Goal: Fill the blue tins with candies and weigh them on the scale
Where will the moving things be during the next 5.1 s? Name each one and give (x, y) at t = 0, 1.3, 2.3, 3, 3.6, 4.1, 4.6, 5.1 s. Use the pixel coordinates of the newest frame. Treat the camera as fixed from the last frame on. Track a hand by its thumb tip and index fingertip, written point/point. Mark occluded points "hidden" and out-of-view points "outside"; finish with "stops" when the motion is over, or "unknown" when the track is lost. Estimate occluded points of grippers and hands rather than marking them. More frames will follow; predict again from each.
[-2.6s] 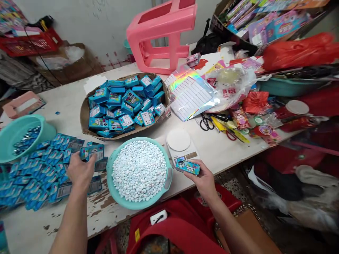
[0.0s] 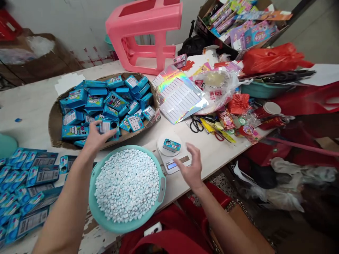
blue candy tin: (108, 128) (139, 191) (129, 194) (131, 188) (132, 192) (137, 195) (140, 187) (125, 196)
left hand: (117, 131)/(104, 122) (112, 173)/(114, 175) (103, 174)/(106, 178) (107, 168)/(112, 174) (111, 173)/(118, 174) (131, 160)/(130, 156) (127, 167)/(126, 172) (93, 181)/(99, 189)
right hand: (175, 159)/(186, 145) (139, 198)/(143, 185) (123, 201)/(125, 187) (128, 195)/(128, 184) (129, 199)/(128, 186) (138, 200)/(139, 185) (141, 192)/(142, 180) (125, 200)/(124, 189)

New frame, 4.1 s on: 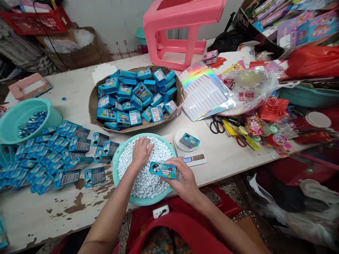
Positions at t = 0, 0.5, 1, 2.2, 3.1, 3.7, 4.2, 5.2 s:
blue candy tin: (163, 170) (165, 165) (151, 170) (153, 165) (194, 176) (226, 184) (230, 181) (226, 180)
left hand: (153, 144)/(151, 141) (149, 150)/(147, 154) (129, 151)/(132, 158) (136, 146)/(137, 151) (150, 153)/(148, 154) (189, 135)/(192, 136) (191, 131)/(194, 131) (171, 139)/(169, 139)
right hand: (162, 175)/(164, 163) (163, 171)/(165, 161) (149, 174)/(149, 165) (151, 171)/(150, 163) (192, 183)/(196, 172) (224, 188)/(227, 181) (228, 186)/(231, 179) (223, 184)/(228, 178)

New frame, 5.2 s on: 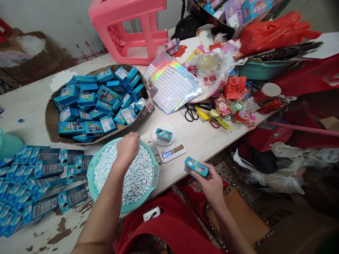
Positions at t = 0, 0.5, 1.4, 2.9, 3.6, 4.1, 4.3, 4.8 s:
blue candy tin: (164, 135) (164, 135) (102, 147) (78, 192) stops
blue candy tin: (197, 167) (190, 162) (171, 135) (163, 135) (127, 170) (128, 167) (129, 164) (165, 134)
left hand: (140, 140)/(140, 141) (127, 156)/(129, 155) (100, 155)/(90, 147) (113, 155)/(114, 163) (80, 166)/(86, 164) (86, 157)/(90, 164) (80, 157)/(85, 164) (118, 119)/(114, 113)
right hand: (194, 172)/(199, 165) (187, 166)/(192, 159) (166, 138)/(172, 132) (154, 140)/(160, 130) (116, 177)/(111, 167) (116, 175)/(113, 164) (118, 173)/(115, 161) (159, 137)/(163, 131)

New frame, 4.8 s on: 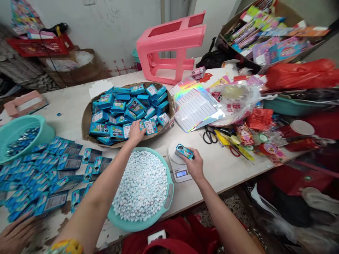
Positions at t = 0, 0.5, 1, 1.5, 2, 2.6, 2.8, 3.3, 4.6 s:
blue candy tin: (150, 126) (145, 133) (194, 216) (208, 209) (206, 205) (216, 211) (219, 212) (219, 213) (186, 196)
left hand: (145, 129)/(141, 122) (143, 137)/(140, 135) (168, 174)/(168, 171) (145, 174)/(147, 174) (143, 167)/(141, 171) (184, 147)/(188, 148) (185, 148)/(189, 148) (182, 145)/(184, 143) unknown
right hand: (182, 154)/(186, 149) (201, 177)/(205, 168) (192, 215)/(193, 205) (207, 207)/(208, 201) (205, 202)/(207, 197) (217, 207)/(216, 202) (219, 209)/(218, 203) (219, 211)/(220, 206) (181, 200)/(187, 187)

